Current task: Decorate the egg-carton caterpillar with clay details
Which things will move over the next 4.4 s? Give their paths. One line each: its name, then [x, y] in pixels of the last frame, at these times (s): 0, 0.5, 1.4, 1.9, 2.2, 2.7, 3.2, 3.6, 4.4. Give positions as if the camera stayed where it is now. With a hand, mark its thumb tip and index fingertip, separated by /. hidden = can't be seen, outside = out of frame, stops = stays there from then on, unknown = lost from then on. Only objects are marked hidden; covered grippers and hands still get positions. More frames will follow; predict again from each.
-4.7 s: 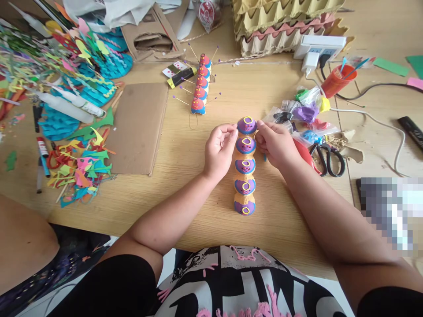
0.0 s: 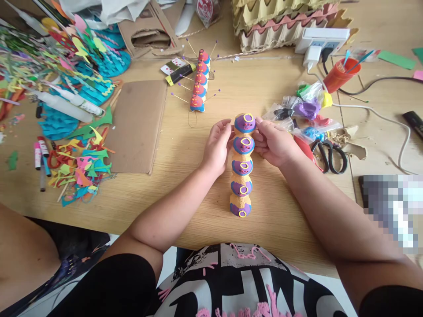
purple and blue egg-carton caterpillar: [243, 166] [238, 163] [238, 161] [238, 160] [237, 159] [245, 145] [244, 148] [240, 155] hidden
left hand: [231, 118]/[232, 122] [230, 121]/[241, 130] [228, 115]/[237, 132] unknown
right hand: [250, 114]/[264, 132] [268, 114]/[271, 109] [264, 146]/[266, 148] [249, 162]/[248, 164] [241, 163]/[243, 163] [251, 139]/[252, 145] [250, 142]/[254, 152] [246, 148]/[248, 156] [262, 157]/[248, 144]

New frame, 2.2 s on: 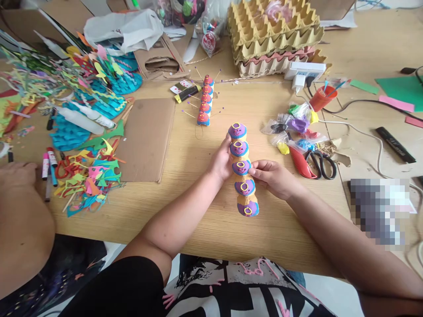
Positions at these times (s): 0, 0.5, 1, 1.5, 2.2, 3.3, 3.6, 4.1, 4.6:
purple and blue egg-carton caterpillar: [242, 167] [249, 155] [248, 157] [245, 163] hidden [237, 161] [238, 162] [238, 163] [244, 168]
thin blue sculpting tool: hidden hidden hidden hidden [266, 155] [269, 150] [265, 144] [267, 147] [271, 142]
left hand: [231, 132]/[238, 140] [235, 133]/[237, 133] [234, 132]/[248, 135] [235, 132]/[249, 135] unknown
right hand: [247, 170]/[247, 171] [256, 150]/[255, 155] [255, 153]/[257, 161] [251, 158]/[252, 164] [264, 165]/[251, 155] [257, 150]/[254, 154] [254, 146]/[255, 147] [250, 147]/[260, 155] [263, 138]/[265, 147]

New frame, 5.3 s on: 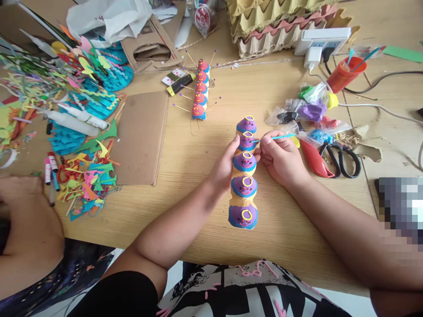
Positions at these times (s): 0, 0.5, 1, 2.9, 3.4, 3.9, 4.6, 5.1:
thin blue sculpting tool: [275, 138] [275, 137] [275, 137] [279, 146] [279, 147] [279, 147] [279, 146] [285, 141]
left hand: [239, 134]/[255, 139] [239, 134]/[256, 139] [239, 134]/[255, 140] [242, 134]/[249, 133] [242, 133]/[249, 132] [244, 133]/[250, 134] stops
right hand: [262, 135]/[266, 142] [264, 135]/[266, 141] [263, 137]/[266, 142] [260, 142]/[264, 149] [260, 143]/[264, 151] [260, 143]/[263, 150] [261, 144]/[264, 149] [270, 137]/[274, 144]

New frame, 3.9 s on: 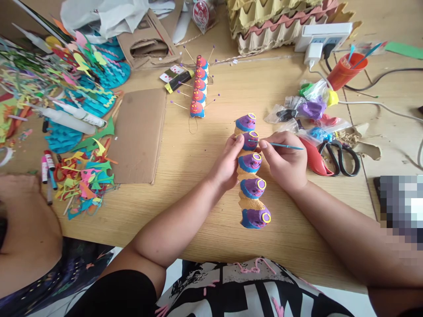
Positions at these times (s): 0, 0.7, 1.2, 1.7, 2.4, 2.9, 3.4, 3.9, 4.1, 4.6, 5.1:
purple and blue egg-carton caterpillar: [250, 166] [250, 165] [249, 166] [247, 163] [243, 159] [246, 152] stops
thin blue sculpting tool: [278, 145] [278, 144] [284, 139] [289, 135] [286, 130] [288, 127] [283, 128] stops
left hand: [243, 131]/[249, 132] [243, 132]/[251, 133] [241, 131]/[250, 135] [239, 131]/[249, 134] [239, 127]/[252, 127] [244, 121]/[258, 121] [248, 121]/[262, 122] [246, 120]/[260, 121] stops
right hand: [259, 141]/[262, 148] [259, 142]/[263, 148] [269, 135]/[273, 142] [277, 128]/[277, 137] [274, 118]/[273, 132] [274, 118]/[272, 135] [268, 120]/[264, 132] [263, 123]/[265, 132] [263, 123]/[265, 132] [264, 123]/[267, 131] [266, 121]/[269, 131]

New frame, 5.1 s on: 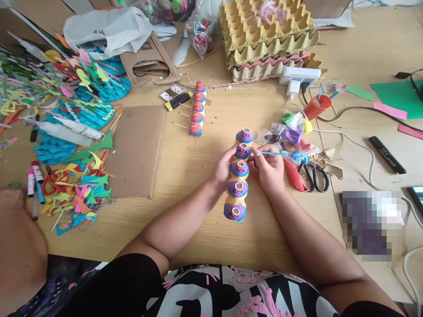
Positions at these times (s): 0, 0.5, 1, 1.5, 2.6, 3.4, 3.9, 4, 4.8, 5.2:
left hand: [238, 145]/[250, 147] [242, 151]/[254, 145] stops
right hand: [254, 149]/[257, 154] [261, 144]/[263, 150] stops

